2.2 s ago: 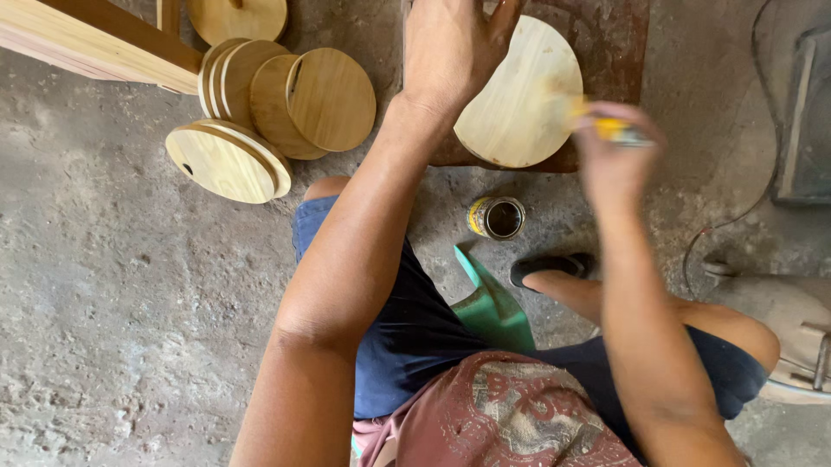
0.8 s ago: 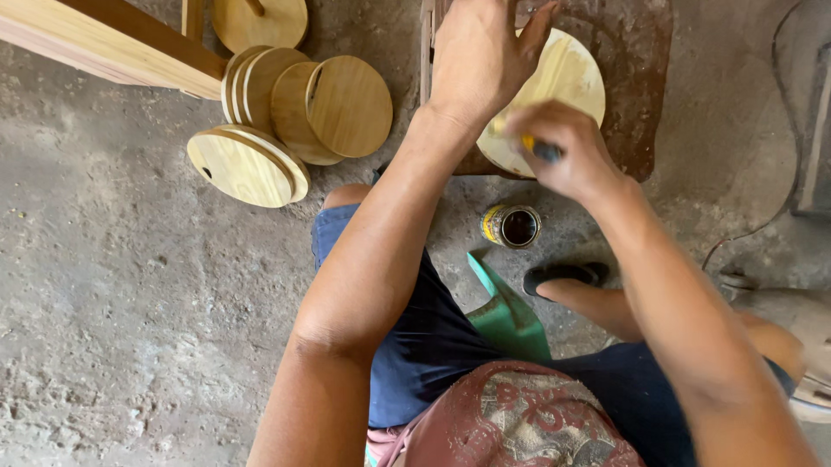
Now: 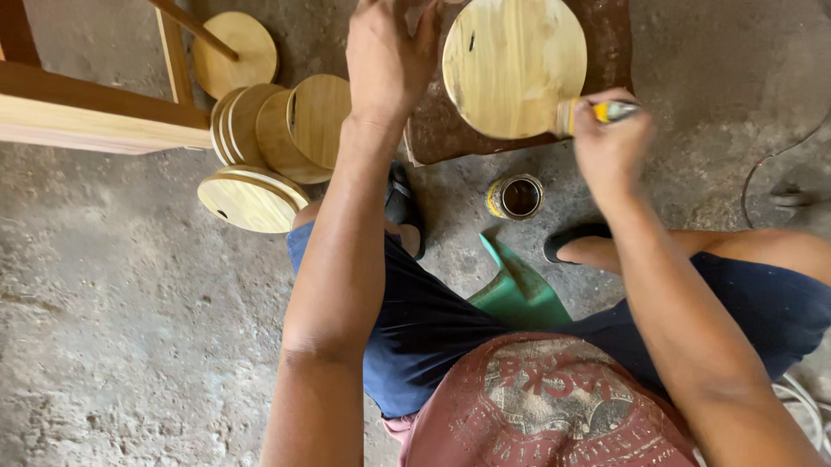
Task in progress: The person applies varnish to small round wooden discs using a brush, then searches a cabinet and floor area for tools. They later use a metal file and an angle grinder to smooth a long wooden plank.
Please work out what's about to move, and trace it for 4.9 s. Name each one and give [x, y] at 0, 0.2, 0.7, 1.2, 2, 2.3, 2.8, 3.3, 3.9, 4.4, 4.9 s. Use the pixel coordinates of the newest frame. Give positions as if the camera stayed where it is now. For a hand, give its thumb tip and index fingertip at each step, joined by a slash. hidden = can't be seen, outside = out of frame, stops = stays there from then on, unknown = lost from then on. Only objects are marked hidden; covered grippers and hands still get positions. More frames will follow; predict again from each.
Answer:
round wooden disc with slot: [514, 65] [521, 56] [517, 58] [510, 55] [519, 56] [517, 55] [522, 56] [521, 54] [522, 53] [552, 83] [573, 101]
yellow-handled paintbrush: [595, 114] [511, 134] [591, 46] [522, 12] outside [581, 81] [617, 31] [610, 45] [559, 166] [653, 166] [748, 148]
left hand: [435, 3]/outside [470, 30]/[447, 0] [479, 141]/[471, 119] [488, 137]/[472, 111] [497, 134]/[485, 122] [496, 137]/[487, 124] [492, 137]/[484, 112] [498, 132]/[487, 109] [483, 102]/[483, 99] [502, 149]/[495, 121] [531, 164]/[541, 128]
right hand: [573, 109]/[578, 110] [515, 135]/[521, 127] [569, 51]/[573, 47] [506, 20]/[509, 14] outside [574, 91]/[574, 80] [606, 31]/[603, 25] [600, 56]/[596, 41] [560, 167]/[565, 160] [639, 165]/[649, 160] [741, 143]/[754, 141]

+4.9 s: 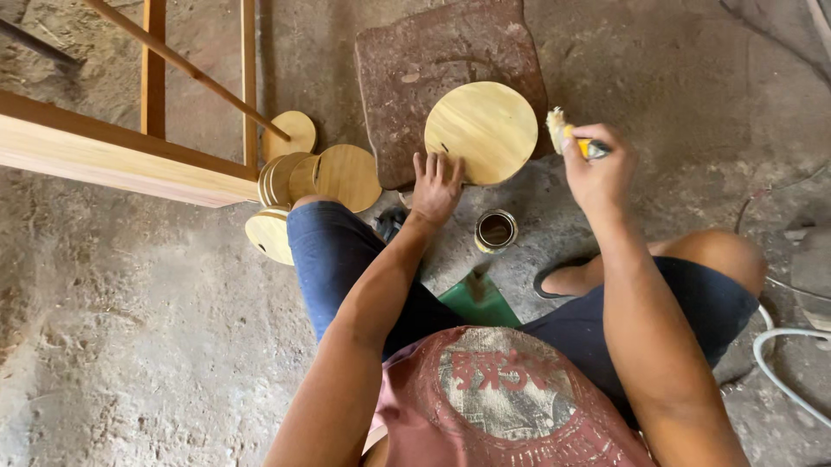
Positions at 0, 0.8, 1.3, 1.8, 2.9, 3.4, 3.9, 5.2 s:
round wooden disc with slot: [482, 132] [479, 124] [481, 126] [459, 139] [281, 134] [283, 278] [280, 263] [273, 263]
yellow-handled paintbrush: [575, 140] [566, 128] [567, 136] [609, 131] [523, 174] [503, 180] [492, 191] [615, 120]
left hand: [461, 182]/[460, 152] [456, 169]/[453, 148] [451, 164]/[448, 145] [400, 142]/[411, 153] [213, 188]/[220, 184] [255, 285]/[259, 291] [291, 267]/[285, 274] [505, 244]/[519, 212]
right hand: [569, 137]/[577, 134] [560, 135]/[565, 127] [561, 141]/[571, 134] [605, 139]/[609, 132] [526, 178]/[530, 173] [510, 190]/[510, 181] [497, 195]/[498, 188] [615, 124]/[624, 117]

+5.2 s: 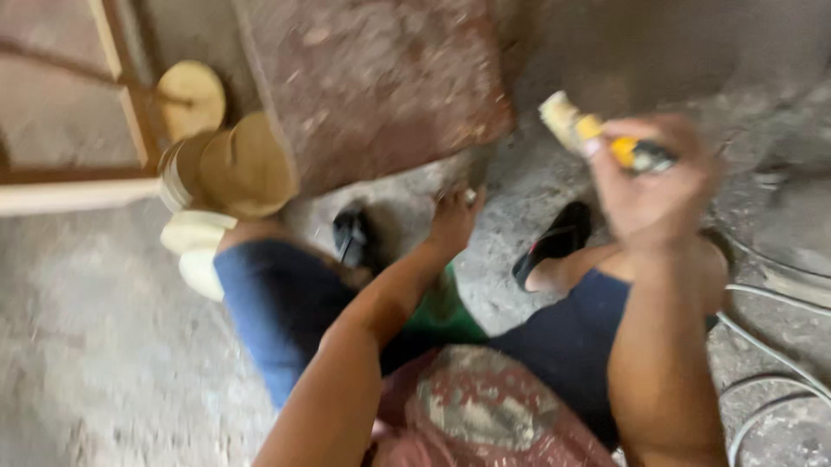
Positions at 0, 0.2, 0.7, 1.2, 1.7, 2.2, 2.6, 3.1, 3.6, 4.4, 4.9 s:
yellow-handled paintbrush: [601, 139] [593, 90] [727, 39] outside outside outside outside outside outside outside outside
small yellow varnish can: [461, 201] [457, 212] [511, 196] outside outside outside outside outside outside outside outside
left hand: [468, 226]/[481, 189] [458, 215]/[471, 189] [528, 215]/[546, 154] outside outside outside outside outside outside outside outside
right hand: [601, 143]/[613, 136] [582, 101]/[601, 87] [721, 47]/[740, 35] outside outside outside outside outside outside outside outside

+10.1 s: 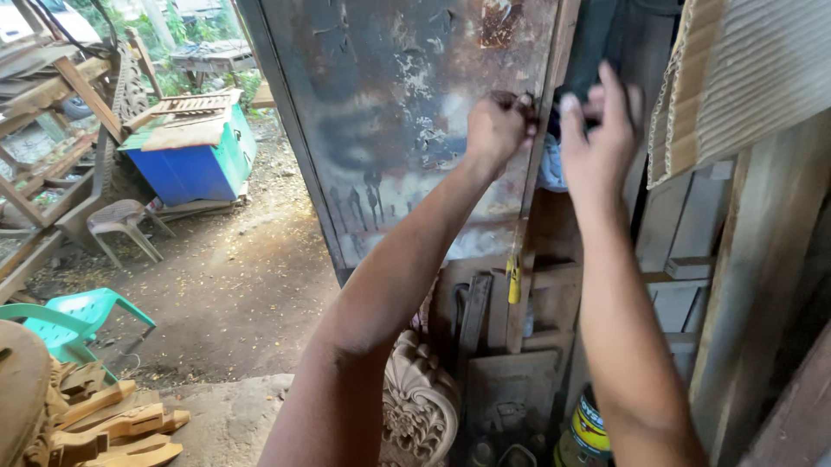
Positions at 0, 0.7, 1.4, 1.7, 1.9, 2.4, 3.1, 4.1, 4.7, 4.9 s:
paint-stained cabinet door: [409, 117] [119, 200] [122, 188] stops
flat metal file: hidden hidden hidden hidden hidden hidden [477, 63] [502, 58] [510, 82] [512, 83]
scraper with pale blade: hidden hidden hidden hidden hidden hidden [473, 74] [498, 78] [511, 201] [511, 201]
small flat brown sanding piece: hidden hidden hidden hidden hidden hidden hidden [484, 47] [490, 81] [493, 77]
left hand: [532, 94]/[536, 113] [102, 347]/[55, 328] [170, 379]/[131, 372] [272, 352]/[259, 332] [325, 299]/[312, 274] [435, 111]/[435, 77] [420, 97]/[422, 90] [423, 99]/[428, 68] [478, 90]/[486, 60] [484, 82]/[496, 70]
right hand: [571, 103]/[599, 72] [455, 251]/[457, 235] [453, 171]/[450, 160] [485, 198]/[485, 188] [498, 175]/[499, 165] [498, 73]/[504, 71] [513, 61]/[519, 52] [538, 61]/[538, 63] [542, 81]/[543, 84] [548, 85]/[547, 88]

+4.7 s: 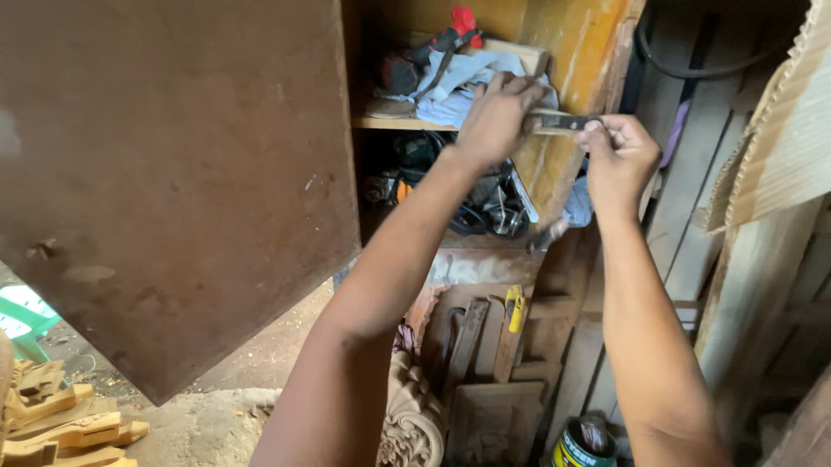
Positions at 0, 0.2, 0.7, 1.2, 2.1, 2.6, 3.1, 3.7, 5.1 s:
flat metal file: [562, 123] [562, 124] [609, 143] hidden hidden hidden hidden hidden hidden
small flat brown sanding piece: [539, 119] [537, 116] [476, 41] hidden hidden hidden hidden hidden hidden
round sanding disc: [388, 108] [388, 108] [388, 108] [445, 124] hidden hidden hidden hidden hidden
left hand: [528, 127]/[540, 100] [529, 120]/[542, 110] [457, 51]/[452, 47] [442, 151]/[449, 116] [470, 127]/[456, 101] unknown
right hand: [592, 126]/[592, 129] [594, 130]/[593, 132] [657, 158]/[659, 160] [580, 139]/[582, 136] [529, 136]/[524, 138] [554, 262]/[557, 239] outside outside outside

